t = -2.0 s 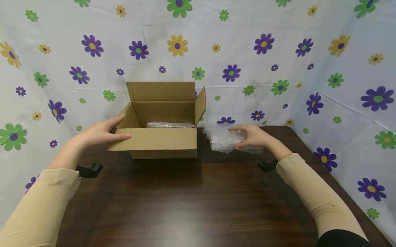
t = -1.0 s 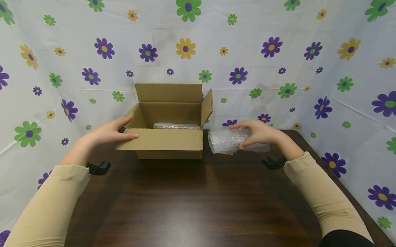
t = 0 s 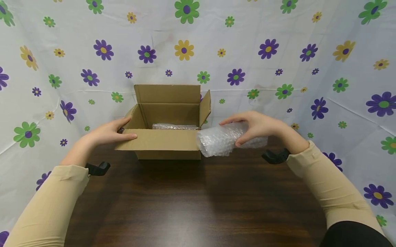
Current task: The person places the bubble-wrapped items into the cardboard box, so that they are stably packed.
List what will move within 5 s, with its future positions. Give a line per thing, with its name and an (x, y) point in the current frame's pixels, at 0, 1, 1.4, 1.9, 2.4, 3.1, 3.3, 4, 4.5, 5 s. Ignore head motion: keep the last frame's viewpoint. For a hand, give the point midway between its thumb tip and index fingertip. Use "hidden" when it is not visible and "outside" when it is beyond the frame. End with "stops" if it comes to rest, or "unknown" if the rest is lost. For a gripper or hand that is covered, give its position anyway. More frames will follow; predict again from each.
thick bubble-wrapped bundle: (231, 139) (190, 124) (169, 109) (166, 106) (167, 111) (167, 117) (168, 119) (165, 126) hidden hidden
right hand: (228, 134) (189, 120) (168, 106) (162, 102) (162, 107) unknown

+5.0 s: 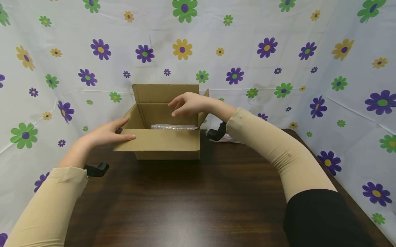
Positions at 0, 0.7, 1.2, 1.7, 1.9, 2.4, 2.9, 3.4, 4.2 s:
right hand: (169, 111) (207, 89) (223, 115) (226, 130) (226, 132) (227, 135) stops

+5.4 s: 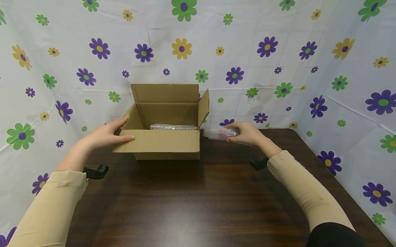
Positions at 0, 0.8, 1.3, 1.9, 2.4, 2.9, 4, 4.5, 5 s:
bubble-wrapped item with pink markings: (227, 134) (227, 134) (228, 134) (221, 132) (200, 130) (176, 112) (161, 97) (163, 99) (163, 100)
right hand: (226, 134) (228, 135) (229, 135) (222, 133) (203, 130) (181, 112) (162, 97) stops

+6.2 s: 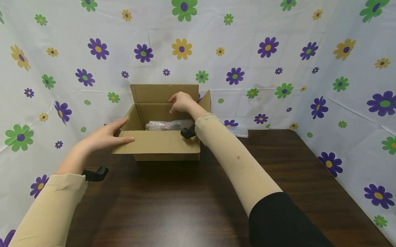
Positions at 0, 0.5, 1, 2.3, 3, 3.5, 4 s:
slim white bubble-wrapped item: (236, 132) (236, 132) (236, 132) (236, 132) (236, 132) (229, 129) (227, 128)
right hand: (168, 106) (164, 103) (176, 90) (229, 127) (228, 130) (225, 129) (224, 131)

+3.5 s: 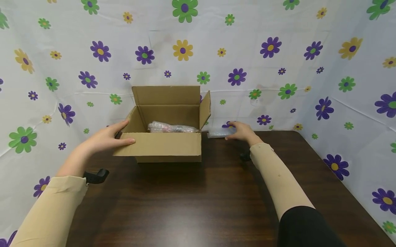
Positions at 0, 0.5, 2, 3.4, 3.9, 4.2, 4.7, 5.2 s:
slim white bubble-wrapped item: (227, 132) (226, 131) (226, 131) (229, 141) (227, 146) (229, 149) (230, 157) hidden
right hand: (227, 131) (226, 132) (228, 135) (232, 139) (231, 141) (232, 143) (234, 144) (237, 142)

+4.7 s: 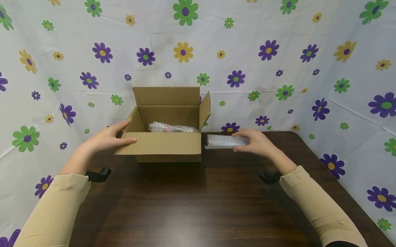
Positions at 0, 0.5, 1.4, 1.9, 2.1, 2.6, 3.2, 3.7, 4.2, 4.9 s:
slim white bubble-wrapped item: (233, 142) (235, 139) (234, 133) (216, 127) (207, 124) (180, 111) (164, 111) (162, 113) (162, 115) (164, 123)
right hand: (233, 144) (236, 141) (236, 134) (219, 128) (210, 124) (184, 111) (166, 108) (160, 109) (159, 114) (161, 121)

